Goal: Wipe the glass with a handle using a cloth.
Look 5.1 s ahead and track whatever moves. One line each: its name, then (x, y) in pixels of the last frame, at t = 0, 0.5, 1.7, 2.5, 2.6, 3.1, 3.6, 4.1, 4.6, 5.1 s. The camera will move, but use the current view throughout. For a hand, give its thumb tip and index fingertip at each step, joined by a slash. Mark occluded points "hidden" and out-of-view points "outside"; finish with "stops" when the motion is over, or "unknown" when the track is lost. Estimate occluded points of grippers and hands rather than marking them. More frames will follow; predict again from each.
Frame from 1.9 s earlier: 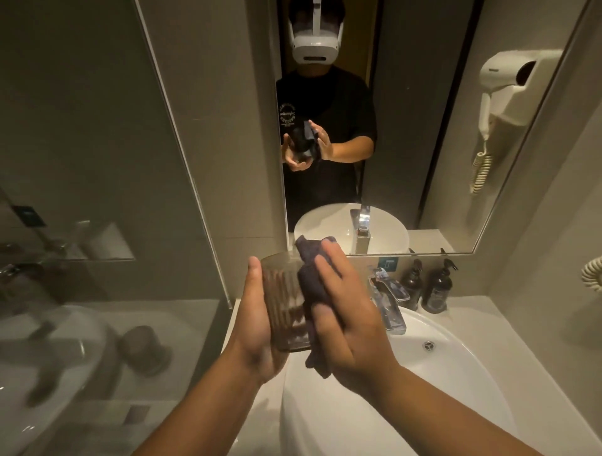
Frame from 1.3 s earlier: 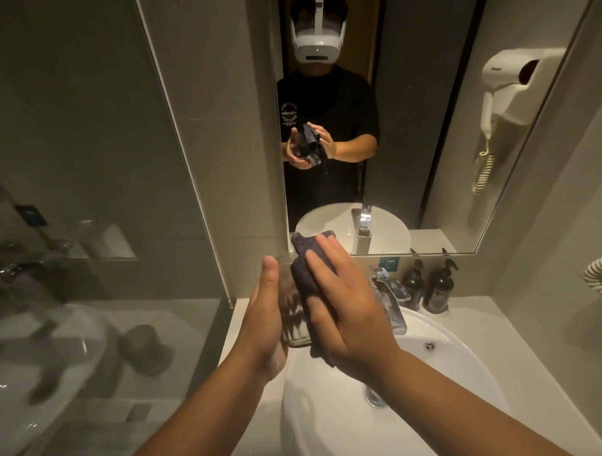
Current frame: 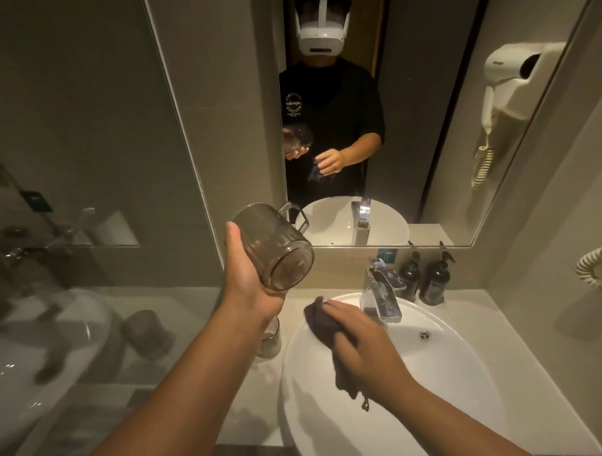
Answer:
smoky glass mug with handle: (273, 246) (279, 263) (253, 315) outside outside outside (255, 328) (254, 272) (257, 278) (259, 284)
dark purple cloth: (329, 334) (302, 273) (390, 409) outside outside outside stops
left hand: (232, 222)/(276, 223) (262, 241)/(307, 269) (245, 295)/(240, 297) outside/(250, 443) outside outside/(247, 450) (252, 352)/(234, 305) (249, 286)/(246, 265) (252, 289)/(246, 269) (254, 296)/(246, 275)
right hand: (340, 331)/(318, 304) (299, 316)/(284, 293) (382, 400)/(368, 380) outside outside outside/(288, 440) (263, 351)/(274, 315) (257, 282)/(268, 263) (260, 288)/(271, 272) (263, 296)/(274, 276)

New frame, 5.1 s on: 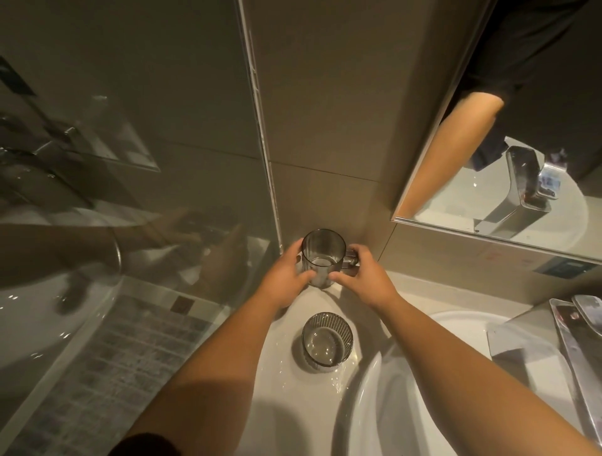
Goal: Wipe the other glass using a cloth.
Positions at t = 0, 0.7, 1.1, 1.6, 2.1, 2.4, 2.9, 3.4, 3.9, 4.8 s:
ribbed glass tumbler: (327, 341) (326, 341) (327, 339) (366, 350) outside outside outside outside outside outside
left hand: (314, 274)/(307, 239) (300, 340)/(298, 323) (314, 362)/(311, 322) (389, 435)/(346, 315) outside outside outside outside unknown
right hand: (327, 277)/(347, 247) (339, 373)/(342, 319) (337, 372)/(334, 334) (394, 421)/(403, 352) outside outside outside outside unknown

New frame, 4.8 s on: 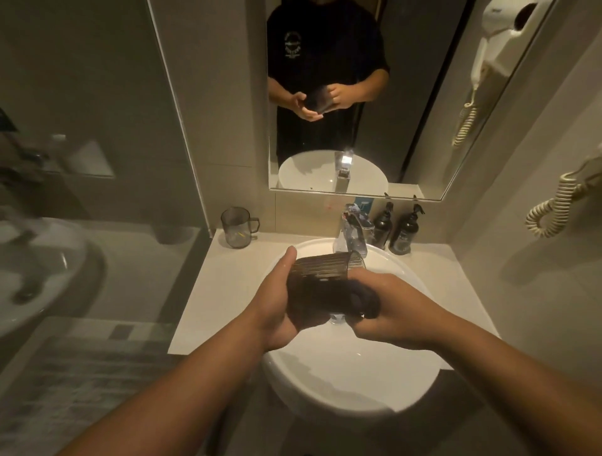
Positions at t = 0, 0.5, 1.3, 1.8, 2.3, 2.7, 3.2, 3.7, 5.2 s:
ribbed glass tumbler: (325, 284) (343, 260) (352, 261) (351, 265) (358, 258) (362, 246) (364, 250) (363, 252) (340, 226)
dark purple cloth: (340, 295) (351, 269) (358, 265) (356, 276) (367, 272) (368, 256) (371, 255) (369, 261) (412, 209)
left hand: (292, 248)/(328, 269) (313, 226)/(332, 226) (334, 237)/(343, 224) (324, 228)/(344, 235) (339, 214)/(359, 226) (339, 212)/(361, 211) (341, 224)/(355, 211) (341, 211)/(360, 219) (308, 211)/(343, 224)
right hand: (344, 320)/(325, 285) (334, 294)/(325, 255) (341, 280)/(332, 250) (340, 298)/(332, 261) (353, 296)/(340, 271) (353, 281)/(346, 244) (351, 277)/(343, 242) (347, 284)/(341, 254) (401, 233)/(409, 210)

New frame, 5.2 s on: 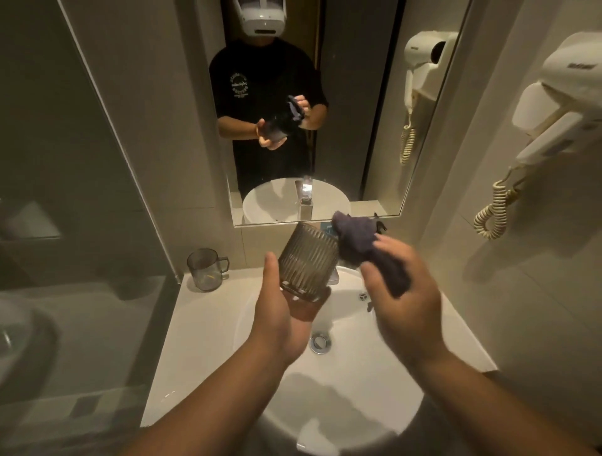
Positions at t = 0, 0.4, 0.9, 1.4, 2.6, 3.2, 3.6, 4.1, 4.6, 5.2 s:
ribbed glass tumbler: (307, 261) (312, 263) (316, 278) (317, 269) (329, 268) (330, 262) (322, 267) (326, 270) (304, 263) (304, 244)
dark purple cloth: (367, 246) (340, 252) (329, 251) (344, 251) (358, 253) (358, 245) (348, 249) (336, 245) (374, 274) (312, 264)
left hand: (273, 252)/(310, 258) (298, 242)/(325, 248) (302, 237)/(337, 241) (291, 243)/(325, 248) (296, 232)/(339, 242) (296, 231)/(329, 239) (287, 224)/(340, 238) (303, 217)/(345, 232) (267, 222)/(318, 239) (289, 227)/(332, 252)
right hand: (363, 265)/(367, 243) (338, 280)/(340, 249) (333, 279)/(329, 249) (342, 273)/(342, 235) (362, 268)/(364, 231) (366, 257)/(369, 220) (356, 269)/(358, 228) (341, 275)/(345, 235) (386, 259)/(373, 247) (328, 297)/(319, 275)

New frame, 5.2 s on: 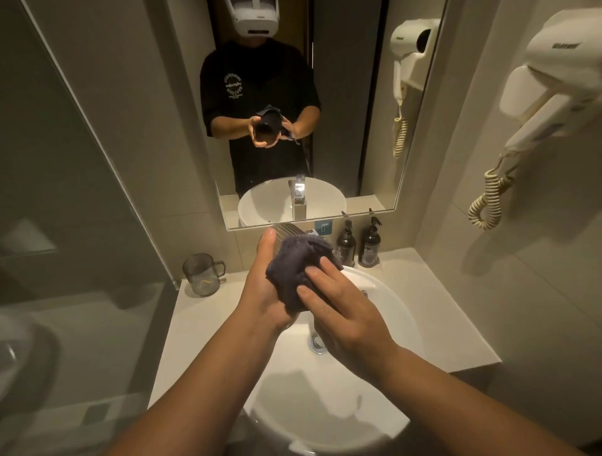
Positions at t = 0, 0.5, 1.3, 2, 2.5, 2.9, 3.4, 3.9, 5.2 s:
ribbed glass tumbler: (290, 246) (266, 273) (265, 394) outside (260, 337) (240, 260) stops
dark purple cloth: (300, 266) (335, 344) (337, 423) (353, 439) (353, 439) hidden hidden hidden hidden
left hand: (272, 230)/(319, 253) (243, 249)/(266, 256) (285, 395)/(253, 337) outside/(297, 410) (270, 363)/(246, 317) (245, 276)/(237, 246) (247, 272)/(237, 251) (251, 275)/(244, 256) (191, 277)/(196, 278)
right hand: (313, 299)/(303, 277) (342, 356)/(332, 348) (331, 450)/(331, 412) outside/(320, 419) (270, 360)/(264, 314) (246, 281)/(248, 256) (247, 271)/(245, 252) (254, 273)/(254, 260) (206, 269)/(208, 260)

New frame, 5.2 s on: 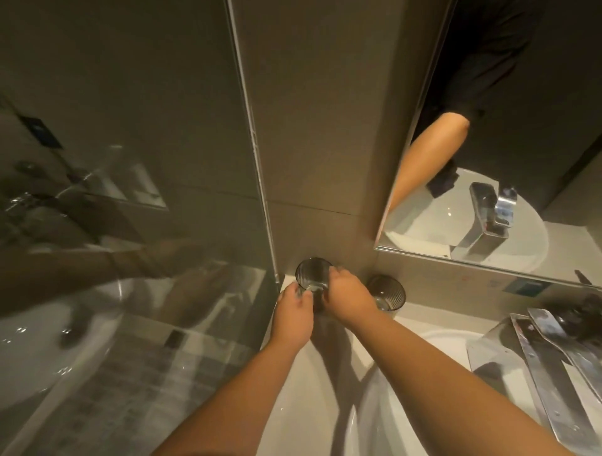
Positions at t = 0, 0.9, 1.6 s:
smoky glass mug with handle: (314, 280) (326, 292) (330, 287)
left hand: (305, 294)/(310, 296) (308, 292)/(322, 286) (312, 285)/(327, 276)
right hand: (327, 289)/(330, 273) (328, 310)/(341, 295) (332, 301)/(340, 293)

